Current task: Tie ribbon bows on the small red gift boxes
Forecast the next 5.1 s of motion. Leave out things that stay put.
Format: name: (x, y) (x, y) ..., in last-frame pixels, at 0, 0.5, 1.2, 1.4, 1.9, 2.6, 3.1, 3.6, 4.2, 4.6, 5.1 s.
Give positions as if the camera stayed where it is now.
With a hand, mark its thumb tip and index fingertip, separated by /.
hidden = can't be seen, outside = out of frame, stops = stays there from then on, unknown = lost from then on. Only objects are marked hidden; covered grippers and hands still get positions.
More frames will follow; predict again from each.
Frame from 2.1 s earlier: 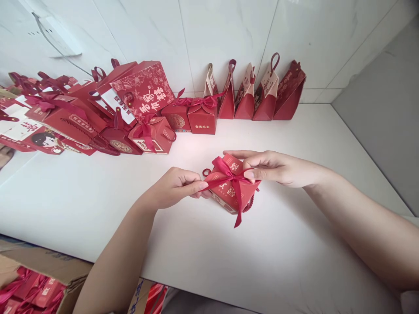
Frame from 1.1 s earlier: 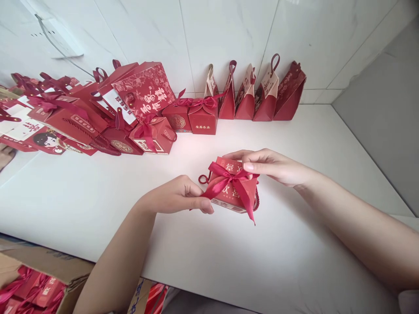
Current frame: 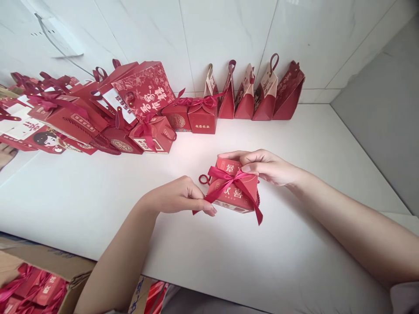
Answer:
small red gift box with ribbon bow: (234, 186) (232, 183) (227, 192) (228, 192) (226, 191) (226, 191) (226, 189) (226, 189) (224, 175) (225, 176) (228, 179)
right hand: (240, 168)/(256, 177) (242, 164)/(252, 178) (237, 174)/(244, 189) (236, 176)/(248, 189) (234, 170)/(246, 186) (239, 161)/(235, 180) (238, 168)/(243, 182) (236, 174)/(242, 183) (238, 159)/(242, 173) (240, 159)/(239, 171) (241, 158)/(250, 175)

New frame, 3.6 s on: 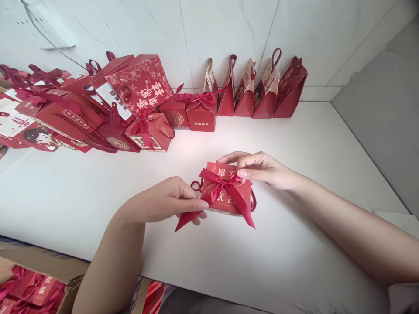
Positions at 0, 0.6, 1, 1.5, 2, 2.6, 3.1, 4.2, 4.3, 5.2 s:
small red gift box with ribbon bow: (226, 188) (224, 175) (225, 176) (227, 179) (229, 178) (230, 182) (226, 185) (219, 197) (218, 196) (218, 192)
left hand: (209, 202)/(197, 225) (208, 191)/(190, 201) (207, 192)/(189, 199) (205, 192)/(190, 200) (205, 190)/(208, 198) (204, 187)/(205, 201) (202, 197)/(209, 205) (183, 190)/(182, 191) (182, 164)/(184, 168) (217, 191)/(213, 158)
right hand: (237, 173)/(242, 183) (238, 158)/(242, 172) (241, 158)/(240, 171) (241, 157)/(251, 174) (242, 160)/(247, 172) (246, 154)/(240, 171) (240, 154)/(226, 160) (234, 160)/(222, 171) (235, 159)/(227, 174) (235, 155)/(225, 164)

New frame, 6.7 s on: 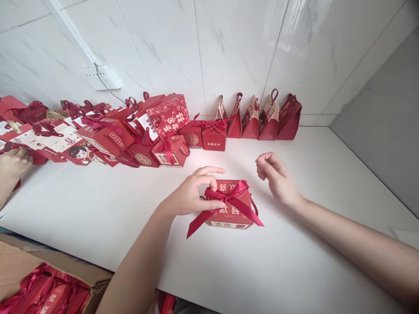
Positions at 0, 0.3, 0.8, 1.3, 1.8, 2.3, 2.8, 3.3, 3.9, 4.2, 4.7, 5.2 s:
left hand: (224, 206)/(210, 199) (225, 205)/(210, 205) (225, 193)/(209, 199) (222, 185)/(206, 197) (228, 207)/(208, 198) (225, 195)/(207, 196) (231, 210)/(211, 199) (230, 214)/(214, 198) (226, 213)/(208, 199) (225, 212)/(209, 198) (218, 187)/(212, 198) (218, 188)/(210, 198)
right hand: (257, 160)/(257, 169) (252, 207)/(265, 223) (253, 217)/(266, 221) (257, 219)/(268, 220) (272, 239)/(261, 240) (253, 228)/(258, 241) (270, 238)/(268, 242) (243, 191)/(242, 196) (242, 199)/(250, 212) (244, 201)/(253, 213) (245, 197)/(255, 208) (246, 196)/(258, 207)

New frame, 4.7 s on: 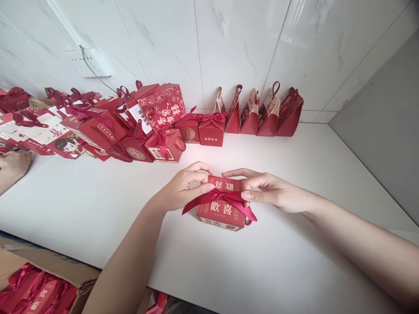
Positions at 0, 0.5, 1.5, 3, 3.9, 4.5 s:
small red gift box with ribbon bow: (223, 203) (224, 202) (221, 208) (226, 192) (226, 196) (228, 197)
left hand: (215, 185)/(208, 196) (214, 186)/(206, 195) (211, 190)/(201, 198) (210, 195)/(197, 204) (211, 219)/(199, 222) (193, 169)/(192, 175)
right hand: (242, 196)/(252, 207) (244, 195)/(255, 206) (240, 202)/(245, 218) (246, 179)/(255, 197) (244, 170)/(233, 181) (244, 175)/(249, 193)

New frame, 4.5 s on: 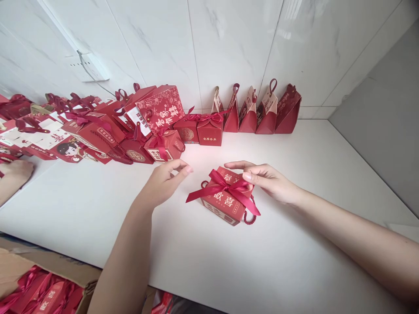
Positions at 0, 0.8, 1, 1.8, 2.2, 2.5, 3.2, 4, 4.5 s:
small red gift box with ribbon bow: (227, 196) (229, 196) (229, 196) (230, 197) (231, 196) (237, 198) (240, 200) (245, 201) (240, 198)
left hand: (192, 170)/(191, 176) (215, 190)/(199, 201) (216, 194)/(204, 195) (216, 190)/(203, 197) (217, 195)/(200, 207) (221, 202)/(204, 214) (217, 222)/(204, 226) (240, 193)/(239, 194) (237, 191)/(234, 194)
right hand: (242, 175)/(247, 192) (242, 179)/(247, 192) (242, 189)/(245, 193) (247, 187)/(254, 193) (244, 180)/(250, 193) (246, 176)/(236, 185) (245, 177)/(233, 181) (251, 178)/(260, 189) (247, 177)/(256, 189)

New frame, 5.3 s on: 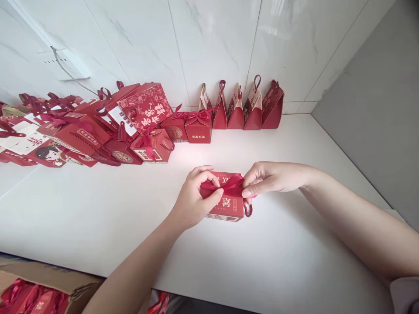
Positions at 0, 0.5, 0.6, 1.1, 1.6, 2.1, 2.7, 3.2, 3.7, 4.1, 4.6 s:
small red gift box with ribbon bow: (223, 196) (220, 196) (220, 196) (220, 195) (221, 200) (215, 203) (214, 199) (214, 198) (207, 198) (204, 196) (203, 202)
left hand: (220, 189)/(219, 190) (217, 186)/(214, 185) (208, 179)/(209, 177) (211, 189)/(208, 183) (213, 197)/(208, 188) (212, 203)/(198, 202) (209, 206)/(199, 196) (210, 205)/(200, 196) (199, 210)/(191, 197) (200, 209)/(188, 201) (202, 203)/(185, 201)
right hand: (246, 198)/(252, 208) (251, 199)/(257, 204) (249, 189)/(251, 195) (239, 189)/(237, 184) (237, 193)/(243, 195) (232, 197)/(238, 204) (229, 191)/(237, 198) (229, 189)/(236, 197) (221, 191)/(225, 199) (207, 180)/(217, 189) (211, 192)/(220, 196)

